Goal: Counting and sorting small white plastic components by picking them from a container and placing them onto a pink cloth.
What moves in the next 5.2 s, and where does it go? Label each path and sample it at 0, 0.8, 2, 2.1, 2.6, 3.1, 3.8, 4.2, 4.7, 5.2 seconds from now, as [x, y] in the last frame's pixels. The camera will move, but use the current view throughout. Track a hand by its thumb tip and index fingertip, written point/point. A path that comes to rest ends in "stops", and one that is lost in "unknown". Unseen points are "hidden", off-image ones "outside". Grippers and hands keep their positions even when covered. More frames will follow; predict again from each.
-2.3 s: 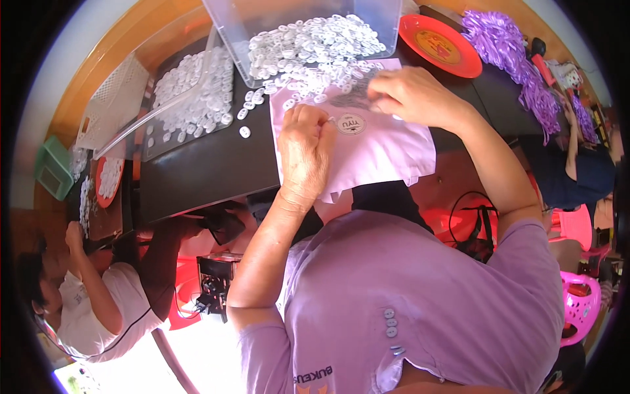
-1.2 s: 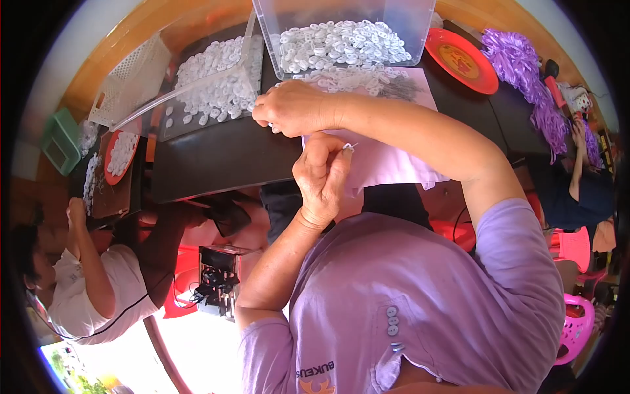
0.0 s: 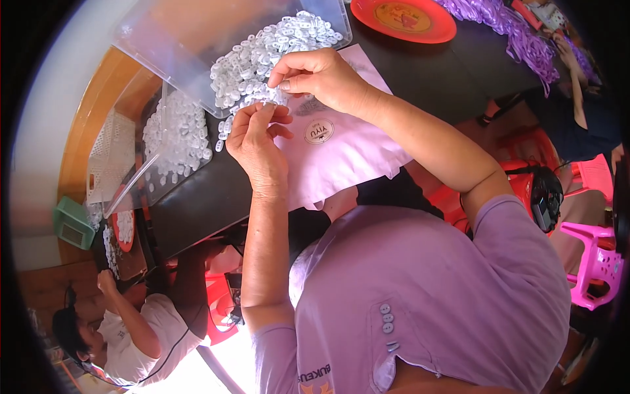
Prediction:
small white plastic piece: [268, 103] [264, 104] [268, 104] [268, 103] [269, 102] [276, 105] [276, 111] [281, 114] [288, 121] [282, 115]
small white plastic piece: [283, 86] [277, 85] [270, 96] [270, 98] [270, 94] [274, 96] [275, 106] [281, 111] [289, 117] [284, 111]
left hand: [266, 107]/[270, 105] [265, 105]/[270, 107] [268, 105]/[272, 107] [267, 106]/[272, 107] [269, 104]/[273, 107] [286, 107]/[271, 100] [288, 111]/[269, 99] [299, 114]/[274, 106] [306, 122]/[282, 115] [299, 118]/[273, 110]
right hand: [280, 89]/[274, 86] [282, 86]/[272, 82] [276, 90]/[269, 91] [276, 92]/[272, 93] [272, 90]/[277, 100] [275, 93]/[281, 103] [274, 100]/[282, 110] [282, 104]/[291, 117] [287, 112]/[300, 126] [283, 102]/[292, 120]

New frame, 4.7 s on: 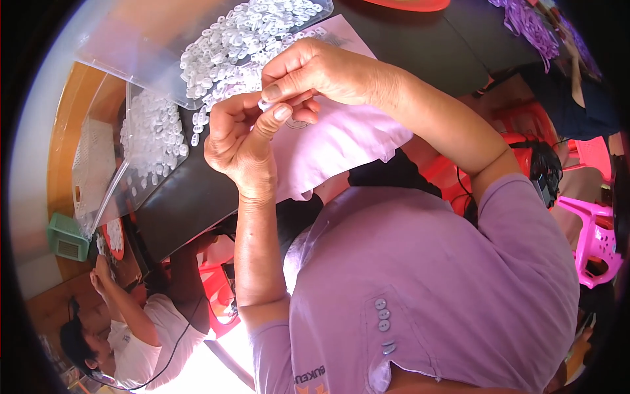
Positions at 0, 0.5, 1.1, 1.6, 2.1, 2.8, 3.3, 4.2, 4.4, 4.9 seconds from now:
left hand: [285, 104]/[257, 99] [277, 101]/[247, 94] [179, 225]/[189, 165] [403, 390]/[465, 336] [245, 105]/[242, 104] [264, 112]/[256, 111] [259, 112]/[255, 113] [252, 101]/[255, 105] [254, 106]/[261, 107] [233, 84]/[229, 69]
right hand: [262, 96]/[279, 110] [256, 85]/[269, 103] [281, 29]/[289, 48] [262, 49]/[274, 64] [260, 59]/[276, 72] [264, 66]/[277, 72] [266, 58]/[270, 66] [268, 96]/[254, 93] [268, 96]/[265, 95] [268, 61]/[270, 64]

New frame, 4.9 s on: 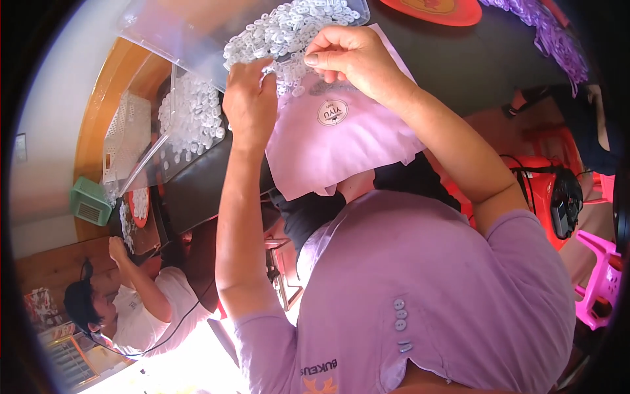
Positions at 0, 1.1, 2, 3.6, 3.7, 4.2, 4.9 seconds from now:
left hand: [274, 76]/[271, 61] [287, 88]/[287, 84] [292, 79]/[289, 77] [291, 78]/[296, 80] stops

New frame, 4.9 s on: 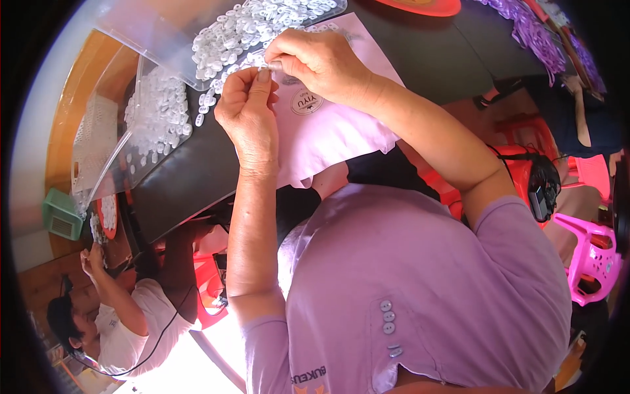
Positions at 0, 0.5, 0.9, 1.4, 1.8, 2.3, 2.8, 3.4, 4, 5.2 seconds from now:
small white plastic piece: [266, 68] [232, 82] [218, 106] [220, 109] [223, 107] [240, 71] [250, 69] [251, 70] [255, 70] [253, 83]
small white plastic piece: hidden hidden hidden hidden hidden [261, 54] [259, 52] [257, 58] [254, 59] [254, 78]
left hand: [263, 71]/[267, 74] [230, 85]/[232, 85] [217, 109]/[221, 111] [219, 110]/[225, 111] [223, 109]/[228, 111] [238, 76]/[241, 75] [249, 70]/[252, 72] [251, 72]/[254, 74] [260, 69]/[249, 62] [271, 79]/[247, 78]
right hand: [278, 59]/[274, 56] outside [294, 39]/[298, 39] [276, 88]/[275, 84] [286, 96]/[283, 90] [264, 46]/[262, 53] [263, 46]/[261, 52] [261, 53]/[260, 56] [257, 50]/[263, 63] [253, 74]/[265, 90]

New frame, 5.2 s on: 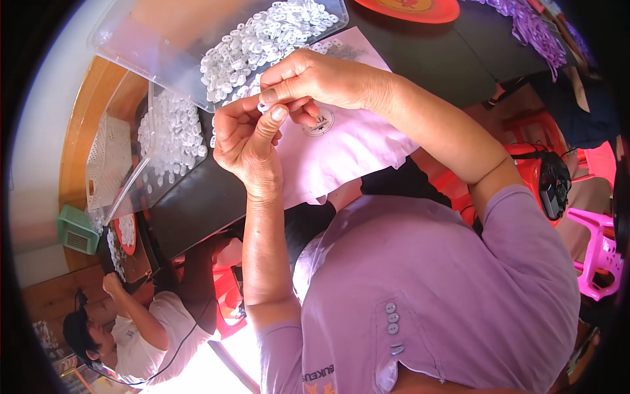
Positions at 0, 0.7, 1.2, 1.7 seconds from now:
small white plastic piece: [263, 107] [265, 100] [266, 108] [260, 86]
small white plastic piece: [263, 102] [264, 95] [265, 104] [258, 78]
left hand: [280, 103]/[257, 103] [283, 99]/[257, 93] [284, 107]/[256, 106] [261, 91]/[254, 89]
right hand: [261, 99]/[275, 114] [260, 89]/[274, 104] [262, 100]/[278, 115] [259, 74]/[269, 88]

